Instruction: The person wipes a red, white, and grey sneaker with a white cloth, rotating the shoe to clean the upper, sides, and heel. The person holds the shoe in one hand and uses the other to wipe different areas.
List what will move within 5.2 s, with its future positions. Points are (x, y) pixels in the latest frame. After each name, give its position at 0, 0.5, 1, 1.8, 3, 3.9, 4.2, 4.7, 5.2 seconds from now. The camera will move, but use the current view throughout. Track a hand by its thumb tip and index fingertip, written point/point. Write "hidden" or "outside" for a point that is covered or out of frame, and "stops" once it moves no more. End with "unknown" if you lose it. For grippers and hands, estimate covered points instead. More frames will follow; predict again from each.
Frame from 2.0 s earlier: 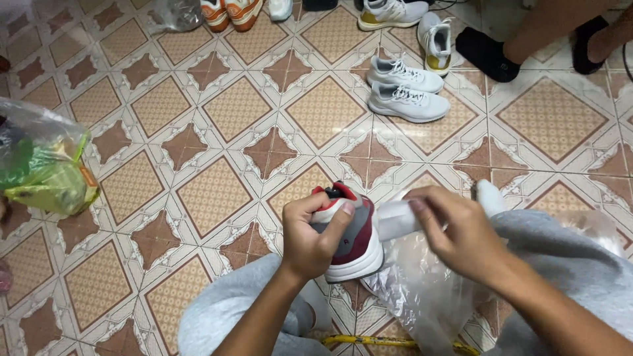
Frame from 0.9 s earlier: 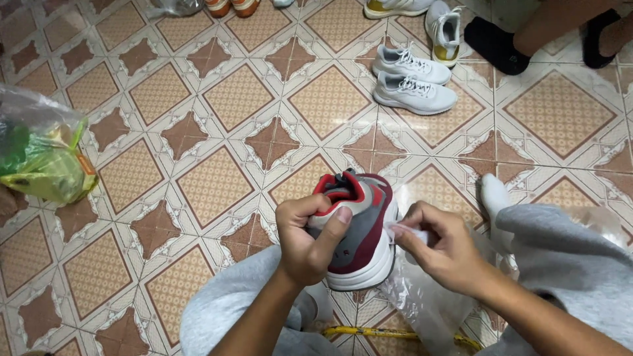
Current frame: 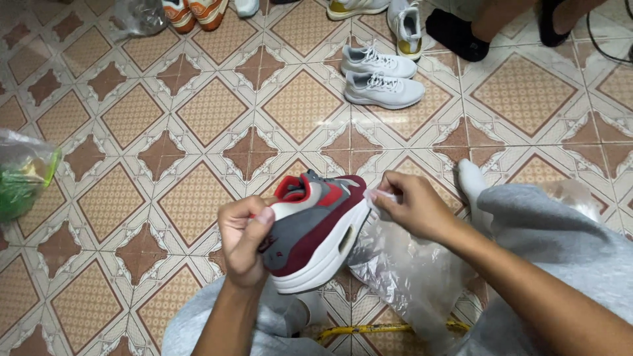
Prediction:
red, white and grey sneaker: (313, 231) (293, 232) (287, 223) (285, 224) (315, 231) (317, 228) (317, 225) (323, 219) (334, 227)
white cloth: (379, 200) (386, 191) (388, 191) (391, 191) (360, 206) (345, 232) (345, 230) (348, 220) (359, 197)
left hand: (271, 213)/(268, 237) (219, 215)/(228, 235) (195, 200)/(206, 221) (190, 199)/(204, 222) (272, 213)/(271, 235) (297, 203)/(287, 236) (297, 194)/(299, 226) (301, 185)/(310, 218) (335, 208)/(323, 197)
right hand: (373, 201)/(381, 200) (382, 186)/(387, 186) (381, 188)/(383, 186) (385, 181)/(386, 182) (363, 213)/(356, 218) (352, 252)/(336, 246) (353, 249)/(337, 243) (358, 239)/(342, 229) (366, 220)/(355, 212)

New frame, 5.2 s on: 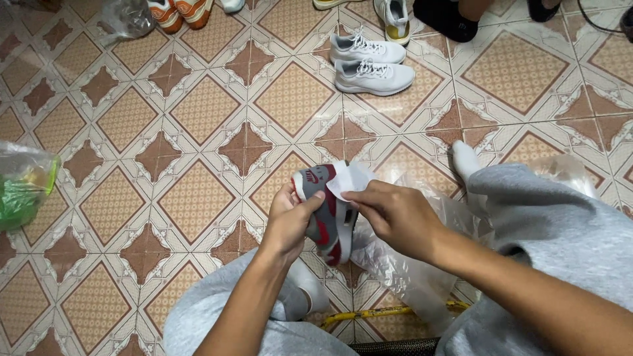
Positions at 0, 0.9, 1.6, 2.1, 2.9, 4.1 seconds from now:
red, white and grey sneaker: (326, 212) (296, 206) (298, 206) (304, 209) (324, 220) (328, 228)
white cloth: (348, 181) (344, 235) (346, 248) (344, 240) (345, 222) (364, 211)
left hand: (325, 193)/(314, 183) (262, 174)/(264, 165) (263, 173)/(265, 164) (276, 174)/(276, 165) (308, 182)/(307, 177) (301, 204)/(299, 214)
right hand: (355, 203)/(345, 196) (354, 260)/(357, 264) (357, 254)/(359, 259) (352, 251)/(358, 257) (347, 225)/(350, 228) (358, 205)/(356, 202)

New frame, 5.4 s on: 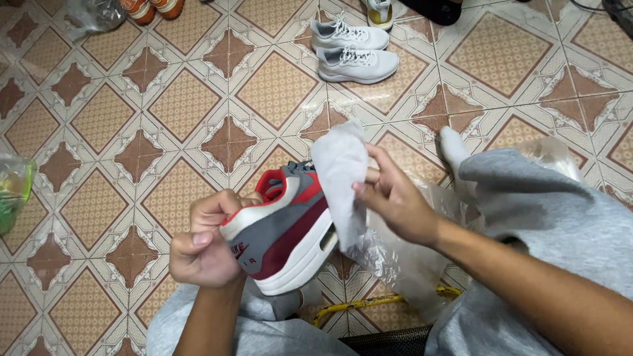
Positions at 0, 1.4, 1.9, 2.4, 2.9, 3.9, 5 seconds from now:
red, white and grey sneaker: (285, 227) (279, 228) (279, 219) (279, 214) (294, 215) (291, 205) (312, 213)
white cloth: (342, 178) (323, 215) (320, 201) (313, 208) (318, 188) (310, 232) (326, 184)
left hand: (210, 241)/(233, 237) (228, 197)/(249, 216) (230, 188)/(243, 207) (259, 183)/(269, 211) (293, 173)/(280, 174) (266, 169)/(267, 168) (300, 186)/(290, 172)
right hand: (353, 184)/(350, 146) (330, 265)/(325, 257) (333, 222)/(324, 227) (315, 255)/(311, 256) (329, 221)/(322, 222) (327, 253)/(322, 255) (349, 203)/(334, 186)

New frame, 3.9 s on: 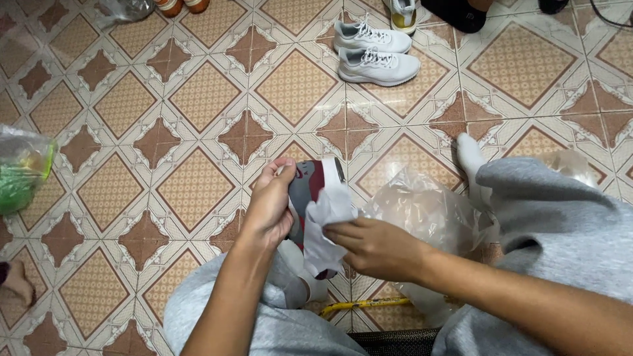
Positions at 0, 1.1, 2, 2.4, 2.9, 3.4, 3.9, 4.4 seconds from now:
red, white and grey sneaker: (310, 198) (332, 206) (344, 200) (335, 207) (328, 204) stops
white cloth: (327, 225) (349, 178) (375, 168) (379, 164) (383, 160) (376, 166) (376, 171) (384, 162)
left hand: (288, 161)/(288, 160) (323, 178)/(313, 164) (323, 189)/(309, 164) (298, 182)/(282, 166) (286, 181)/(268, 168) (287, 179)/(267, 167) (285, 182)/(264, 172) (278, 179)/(257, 168)
right hand: (344, 248)/(338, 249) (371, 198)/(357, 181) (374, 185)/(372, 200) (367, 176)/(377, 196) (370, 169)/(368, 178) (379, 179)/(373, 181) (385, 186)/(381, 189) (380, 169)/(371, 169)

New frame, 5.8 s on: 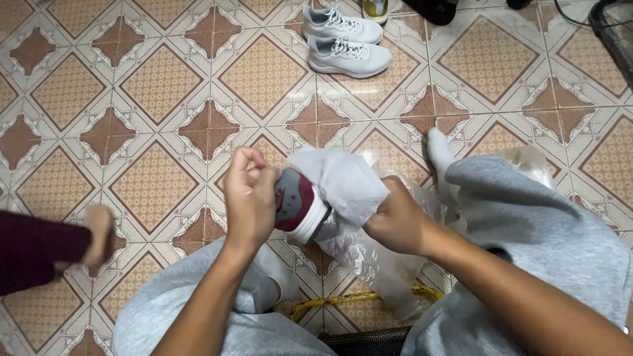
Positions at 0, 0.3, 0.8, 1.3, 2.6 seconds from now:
red, white and grey sneaker: (300, 204) (299, 207) (299, 219) (268, 180) (290, 180)
white cloth: (343, 184) (336, 184) (322, 176) (321, 206) (341, 182)
left hand: (275, 172)/(269, 167) (283, 174)/(277, 168) (266, 175)/(267, 173) (223, 162)/(234, 157) (259, 167)/(264, 169)
right hand: (345, 213)/(337, 209) (356, 219)/(346, 218) (331, 213)/(325, 213) (324, 224)/(323, 226) (329, 184)/(318, 180)

